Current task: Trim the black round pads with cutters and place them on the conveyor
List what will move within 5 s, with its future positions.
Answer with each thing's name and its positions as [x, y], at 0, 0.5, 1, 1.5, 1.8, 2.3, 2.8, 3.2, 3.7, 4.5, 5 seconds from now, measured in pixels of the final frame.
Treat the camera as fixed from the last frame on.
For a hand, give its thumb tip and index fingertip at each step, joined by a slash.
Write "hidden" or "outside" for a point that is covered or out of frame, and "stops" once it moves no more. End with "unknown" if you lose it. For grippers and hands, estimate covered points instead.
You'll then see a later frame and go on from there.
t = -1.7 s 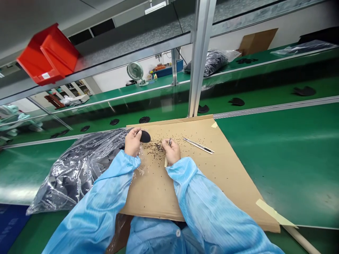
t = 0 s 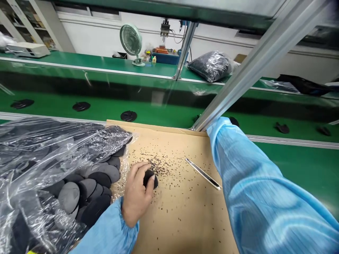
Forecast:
small metal cutters with cream handles: [241, 120] [263, 126] [169, 184] [165, 184] [161, 181] [159, 180] [160, 179] [170, 176] [168, 177] [154, 187] [148, 191]
flat black oval pad: [150, 179] [148, 184] [149, 187] stops
black curved pad piece: hidden [241, 123] [148, 183] [133, 184] [136, 193] [138, 193] [138, 194] [132, 188] [134, 185] [149, 194] [143, 199]
left hand: [151, 177]/[153, 164] [150, 177]/[148, 166] [149, 180]/[150, 165] [139, 167]/[138, 165] [141, 171]/[137, 173] [141, 172]/[138, 170] [142, 173]/[139, 168] [141, 173]/[136, 163] [144, 174]/[139, 160] [143, 172]/[135, 170] [141, 172]/[140, 162]

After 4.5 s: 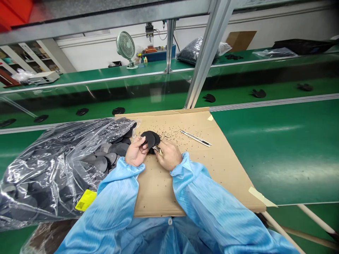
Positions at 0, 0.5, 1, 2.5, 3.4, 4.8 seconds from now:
small metal cutters with cream handles: [158, 150] [154, 151] [155, 154] [156, 157] [163, 147] [170, 139]
flat black oval pad: [152, 150] [152, 150] [152, 150] [152, 150] [155, 148] [153, 141]
black curved pad piece: [150, 139] [148, 144] [144, 151] [146, 152] [145, 151] [153, 143]
left hand: [147, 138]/[142, 139] [146, 139]/[144, 134] [147, 142]/[147, 138] [148, 144]/[149, 140] [147, 141]/[147, 137] [156, 142]/[155, 136]
right hand: [156, 150]/[155, 148] [156, 153]/[149, 144] [158, 158]/[150, 153] [158, 160]/[153, 160] [159, 149]/[156, 148] [160, 141]/[162, 137]

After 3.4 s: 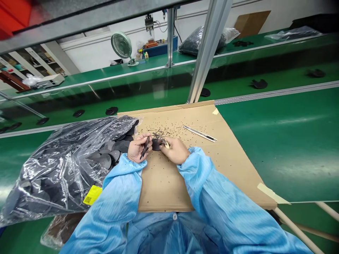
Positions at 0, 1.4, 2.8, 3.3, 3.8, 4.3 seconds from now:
small metal cutters with cream handles: [165, 144] [172, 136] [168, 140] [171, 138] [173, 136] [175, 137]
flat black oval pad: [157, 145] [153, 138] [154, 135] [143, 99] [152, 98] [151, 97]
black curved pad piece: [145, 147] [153, 140] [153, 137] [143, 99] [152, 98] [151, 97]
left hand: [148, 138]/[149, 134] [158, 139]/[156, 133] [156, 135]/[154, 132] [145, 106]/[141, 95] [138, 130]/[137, 126] [151, 104]/[146, 99]
right hand: [162, 146]/[159, 145] [161, 137]/[164, 133] [161, 139]/[160, 137] [165, 136]/[163, 135] [167, 134]/[166, 134] [170, 133]/[168, 133]

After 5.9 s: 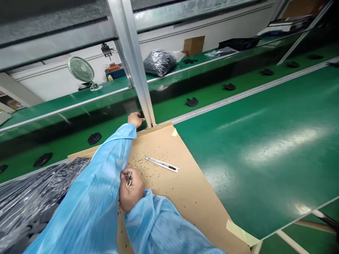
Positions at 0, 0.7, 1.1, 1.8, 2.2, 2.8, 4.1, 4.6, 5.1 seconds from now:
small metal cutters with cream handles: [129, 179] [118, 185] [121, 184] [120, 182] [119, 181] [116, 187] [116, 188] [117, 186] [114, 195]
black curved pad piece: [141, 115] [97, 181] [105, 188] [95, 183] [96, 184] [93, 183] [92, 180] [99, 179] [93, 194]
left hand: [145, 119]/[142, 117] [93, 182]/[98, 175] [105, 192]/[109, 182] [99, 184]/[98, 186] [99, 184]/[98, 186] [96, 185]/[97, 180] [95, 182]/[94, 182] [96, 183]/[96, 178] [96, 183]/[98, 179]
right hand: [124, 177]/[122, 176] [109, 187]/[112, 180] [109, 188]/[112, 179] [119, 186]/[115, 178] [121, 185]/[116, 178] [113, 191]/[110, 192] [113, 193]/[110, 186] [115, 192]/[113, 186] [112, 200]/[111, 194]

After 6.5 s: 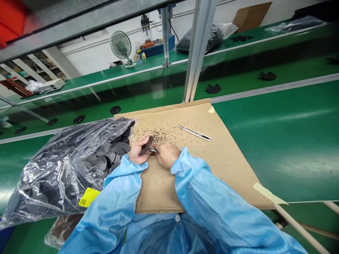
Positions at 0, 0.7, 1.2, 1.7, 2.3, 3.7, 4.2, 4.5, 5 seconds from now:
small metal cutters with cream handles: [154, 150] [173, 139] [119, 145] [138, 121] [166, 132] [159, 139] [160, 138] [169, 131] [173, 131]
black curved pad piece: [146, 145] [154, 133] [154, 132] [154, 132] [157, 136] [153, 135] [149, 135] [141, 119] [135, 108]
flat black oval pad: hidden hidden hidden [144, 119] [157, 133] [153, 134] [150, 133] [141, 119] [135, 108]
left hand: [150, 138]/[152, 135] [146, 131]/[141, 131] unknown
right hand: [157, 153]/[154, 152] [163, 133]/[162, 134] [121, 149]/[121, 146] [129, 121]/[132, 122] [157, 132]/[160, 132] [153, 137]/[150, 136] [152, 138]/[151, 135] [161, 129]/[161, 130] [165, 128]/[166, 129]

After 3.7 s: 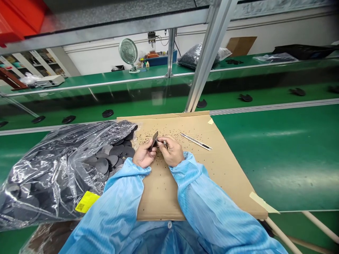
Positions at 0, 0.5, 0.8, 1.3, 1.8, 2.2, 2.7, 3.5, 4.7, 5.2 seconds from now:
small metal cutters with cream handles: [165, 145] [166, 144] [174, 138] [177, 139] [174, 139] [173, 139] [171, 140] [172, 142] hidden hidden
black curved pad piece: [154, 140] [151, 140] [143, 123] [137, 113] stops
flat black oval pad: [155, 139] [151, 139] [143, 123] [137, 113] stops
flat black oval pad: hidden hidden hidden hidden hidden [129, 153] [130, 148] [143, 141] [146, 145] [148, 144]
left hand: [154, 140]/[155, 140] [152, 139]/[153, 136] [148, 122]/[145, 117] [163, 119]/[159, 113] [140, 148]/[138, 142] [131, 159]/[127, 146] [133, 154]/[132, 147] [142, 139]/[142, 140] [148, 145]/[150, 136] [148, 144]/[149, 139]
right hand: [159, 142]/[156, 141] [158, 143]/[157, 140] [167, 136]/[165, 136] [171, 135]/[171, 136] [168, 134]/[174, 132] [167, 134]/[172, 132] [164, 136]/[169, 133] [166, 138]/[169, 133] unknown

